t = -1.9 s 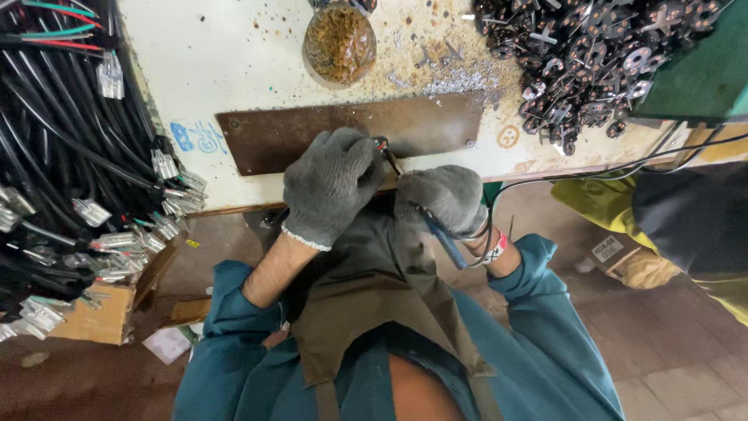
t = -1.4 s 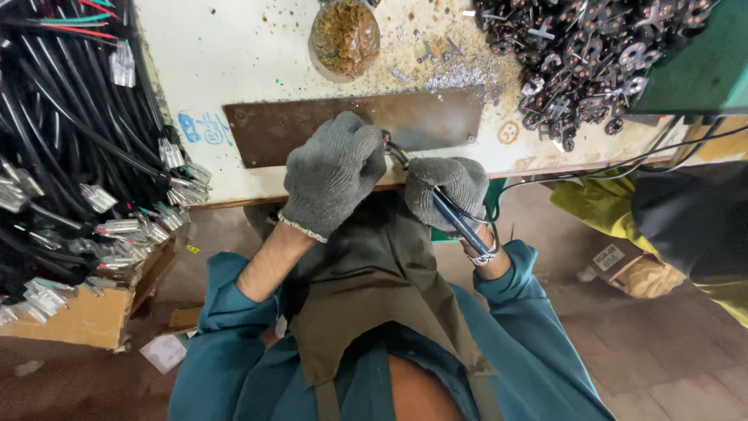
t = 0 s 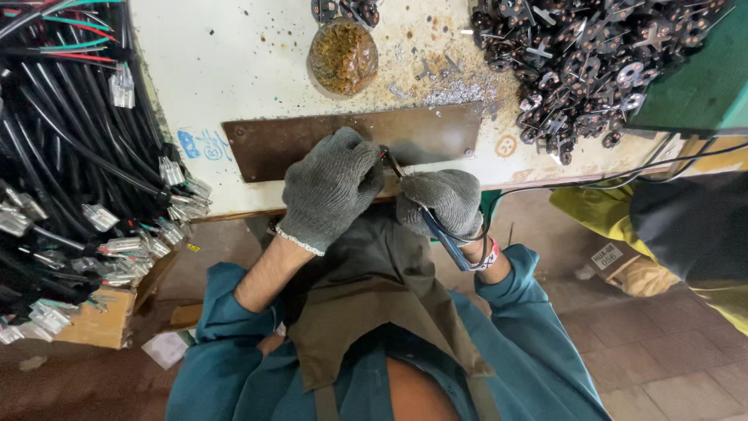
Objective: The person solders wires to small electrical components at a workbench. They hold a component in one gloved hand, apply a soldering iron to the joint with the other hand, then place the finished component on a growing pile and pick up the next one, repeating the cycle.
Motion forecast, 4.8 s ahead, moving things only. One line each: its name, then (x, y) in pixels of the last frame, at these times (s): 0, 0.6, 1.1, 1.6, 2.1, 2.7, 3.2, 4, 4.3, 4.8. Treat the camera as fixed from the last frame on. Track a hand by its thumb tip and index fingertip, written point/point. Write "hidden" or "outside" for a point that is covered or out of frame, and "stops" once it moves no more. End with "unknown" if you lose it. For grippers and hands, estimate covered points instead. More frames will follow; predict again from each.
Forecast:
blue-handled soldering iron: (430, 221) (475, 204) (450, 194) (437, 193) (487, 213) (446, 196) (422, 189) (454, 177) (451, 177) (464, 205)
round black electrical component: (382, 152) (357, 148) (361, 145) (360, 146) (360, 148) (389, 162) (386, 159) hidden hidden hidden
round black electrical component: hidden hidden (438, 118) (425, 127) (408, 137) stops
black cable with colored wires: hidden hidden hidden hidden hidden hidden hidden hidden (80, 69) (186, 206)
left hand: (376, 173)/(370, 162) (347, 157)/(347, 159) (353, 155)/(354, 150) (351, 156)/(352, 151) (350, 155)/(349, 155) (383, 178)/(376, 170) (351, 186)/(336, 161) (138, 131)/(99, 85) (71, 141)/(46, 110) (240, 198)/(246, 170)
right hand: (408, 203)/(409, 190) (434, 160)/(454, 153) (446, 150)/(446, 152) (420, 150)/(429, 138) (460, 185)/(483, 169) (415, 164)/(415, 158) (392, 163)/(415, 154) (425, 146)/(453, 140) (426, 143)/(451, 136) (424, 167)/(434, 146)

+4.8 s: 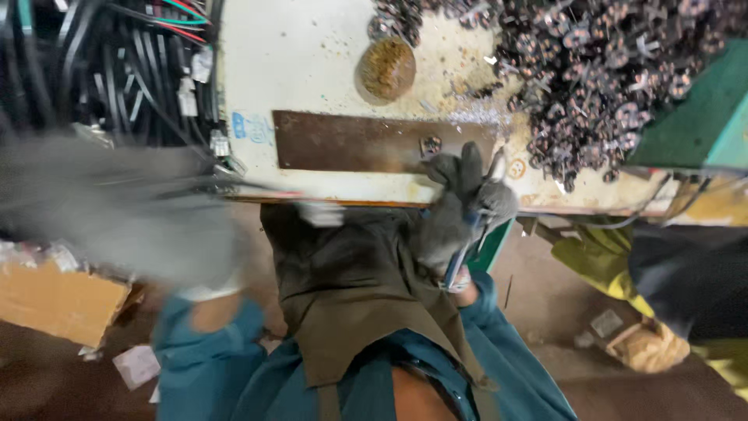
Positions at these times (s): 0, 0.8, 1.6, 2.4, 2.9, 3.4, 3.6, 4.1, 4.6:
blue-handled soldering iron: (472, 228) (465, 221) (452, 229) (450, 247) (449, 226) (453, 223) (477, 224) (450, 222) (452, 202)
black cable with colored wires: (222, 182) (380, 194) (394, 195) (385, 205) (380, 207) (378, 212) (367, 206) (376, 209) (353, 95)
left hand: (272, 182)/(280, 162) (372, 205)/(367, 198) (376, 216)/(384, 199) (381, 221)/(382, 202) (373, 216)/(372, 206) (383, 225)/(380, 215) (376, 211)/(370, 205) (386, 217)/(381, 207) (368, 91)/(360, 86)
right hand: (437, 189)/(448, 171) (417, 205)/(439, 159) (399, 213)/(410, 202) (399, 212)/(402, 209) (392, 228)/(422, 197) (393, 218)/(428, 184) (432, 190)/(473, 178) (401, 214)/(413, 197) (416, 171)/(441, 164)

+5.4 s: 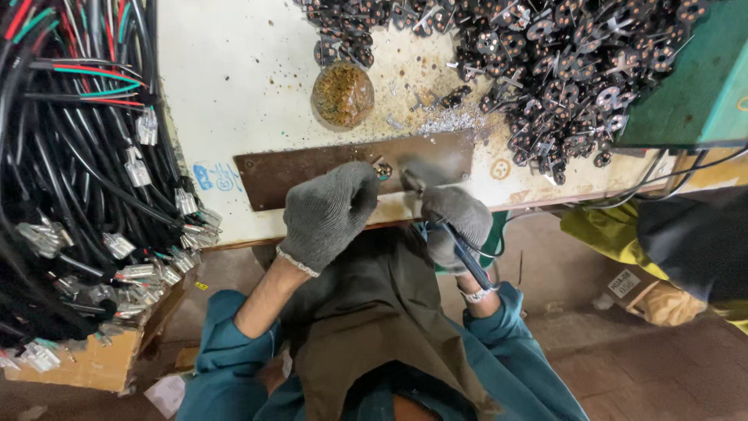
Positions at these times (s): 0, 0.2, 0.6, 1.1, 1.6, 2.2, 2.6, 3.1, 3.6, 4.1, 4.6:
blue-handled soldering iron: (450, 234) (441, 238) (429, 241) (434, 238) (432, 238) (431, 238) (483, 221) (455, 230) (437, 215) (426, 225) (426, 223)
round black electrical component: (382, 171) (382, 171) (382, 171) (382, 171) (382, 171) (382, 171) (385, 171) (371, 181) (357, 176) (364, 178) (359, 170)
black cable with colored wires: (374, 171) (379, 176) hidden hidden hidden hidden hidden hidden (340, 193) (354, 195) (346, 201)
left hand: (371, 191)/(369, 179) (374, 187)/(373, 174) (378, 186)/(373, 174) (382, 186)/(379, 173) (381, 188)/(378, 175) (382, 187)/(379, 175) (377, 187)/(379, 173) (368, 188)/(363, 189) (352, 188)/(348, 183) (358, 200)/(353, 188) (359, 203)/(355, 199)
right hand: (416, 207)/(423, 196) (416, 215)/(421, 205) (406, 216)/(408, 209) (409, 209)/(410, 205) (406, 213)/(412, 209) (406, 216)/(411, 208) (449, 197)/(449, 187) (427, 194)/(429, 187) (397, 182)/(419, 168) (374, 210)/(402, 191) (376, 207)/(397, 196)

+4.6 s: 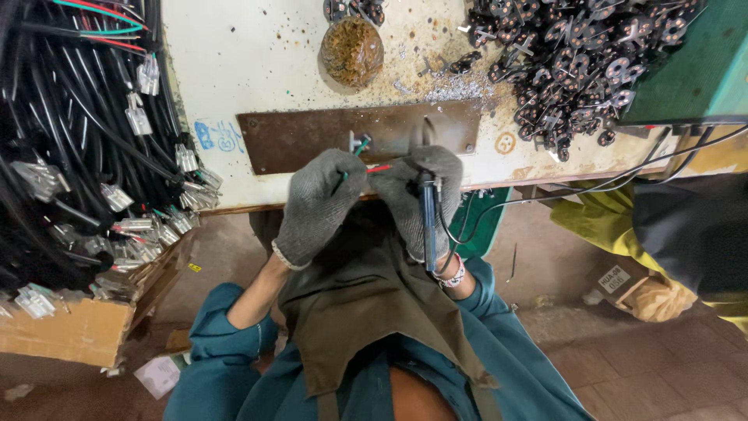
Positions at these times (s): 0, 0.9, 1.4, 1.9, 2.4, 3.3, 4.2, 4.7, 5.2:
blue-handled soldering iron: (428, 199) (435, 190) (454, 187) (447, 191) (419, 194) (425, 192) (437, 215) (432, 224) (434, 215)
round black electrical component: (362, 141) (368, 139) (281, 28) (304, 44) (386, 157) (389, 151) stops
black cable with colored wires: (348, 173) (349, 175) (296, 70) (306, 83) (368, 172) (379, 152) (379, 153) hidden hidden
left hand: (361, 176)/(357, 172) (369, 177)/(365, 170) (310, 72)/(303, 75) (332, 79)/(322, 77) (368, 185)/(365, 175) (371, 165)/(371, 150) (376, 164)/(372, 155) (382, 163)/(378, 156) (380, 165)/(379, 153)
right hand: (378, 182)/(399, 170) (388, 178)/(422, 149) (422, 162)/(458, 147) (404, 163)/(409, 149) (386, 176)/(405, 159) (381, 170)/(406, 149) (412, 197)/(415, 184) (403, 205)/(409, 190) (410, 189)/(417, 185)

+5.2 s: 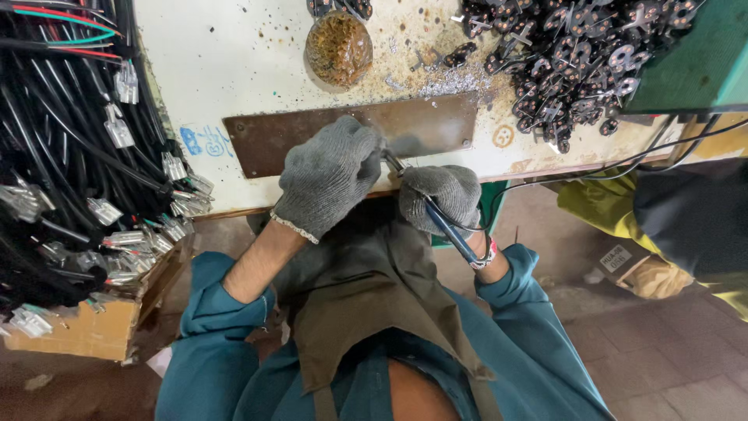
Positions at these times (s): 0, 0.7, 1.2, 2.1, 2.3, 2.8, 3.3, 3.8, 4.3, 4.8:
blue-handled soldering iron: (431, 209) (428, 209) (431, 208) (471, 127) (449, 176) (422, 175) (386, 204) (450, 190) (410, 184) (403, 178)
round black electrical component: (381, 144) (382, 144) (382, 145) (350, 143) (352, 144) (350, 142) (352, 144) (377, 153) (379, 152) hidden
round black electrical component: (452, 60) (452, 60) (452, 60) (455, 59) (439, 81) (399, 136) (392, 133) (384, 130) stops
left hand: (375, 160)/(374, 148) (372, 154)/(370, 150) (375, 155)/(371, 151) (342, 148)/(340, 149) (341, 149)/(339, 148) (343, 150)/(340, 147) (343, 146)/(340, 149) (364, 155)/(360, 157) (372, 175)/(365, 162) (363, 174)/(362, 147)
right hand: (407, 183)/(414, 179) (404, 176)/(410, 176) (402, 180)/(411, 177) (447, 87)/(463, 75) (413, 140)/(430, 120) (393, 157)/(404, 132) (386, 177)/(374, 158) (417, 169)/(421, 154) (385, 162)/(401, 155) (378, 163)/(389, 146)

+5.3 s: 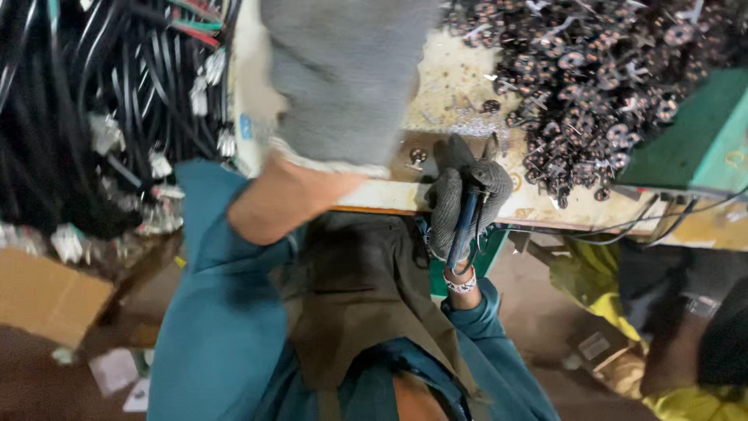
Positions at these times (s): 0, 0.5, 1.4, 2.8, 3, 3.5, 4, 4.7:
blue-handled soldering iron: (472, 208) (463, 202) (421, 243) (438, 228) (438, 230) (437, 230) (440, 239) (442, 235)
black cable with colored wires: hidden (138, 33) (375, 219) (375, 207) (379, 210) (375, 205) (382, 215) (387, 216)
left hand: (379, 122)/(400, 75) (114, 125)/(102, 108) (367, 236)/(373, 222) (370, 215)/(372, 206) (373, 217)/(371, 207) (370, 215)/(371, 205) (372, 218)/(374, 208) (382, 223)/(381, 224)
right hand: (449, 174)/(474, 173) (443, 176)/(463, 175) (399, 208)/(398, 208) (381, 220)/(398, 197) (381, 217)/(388, 203) (387, 219)/(394, 205) (394, 227)/(406, 215) (393, 217)/(404, 209)

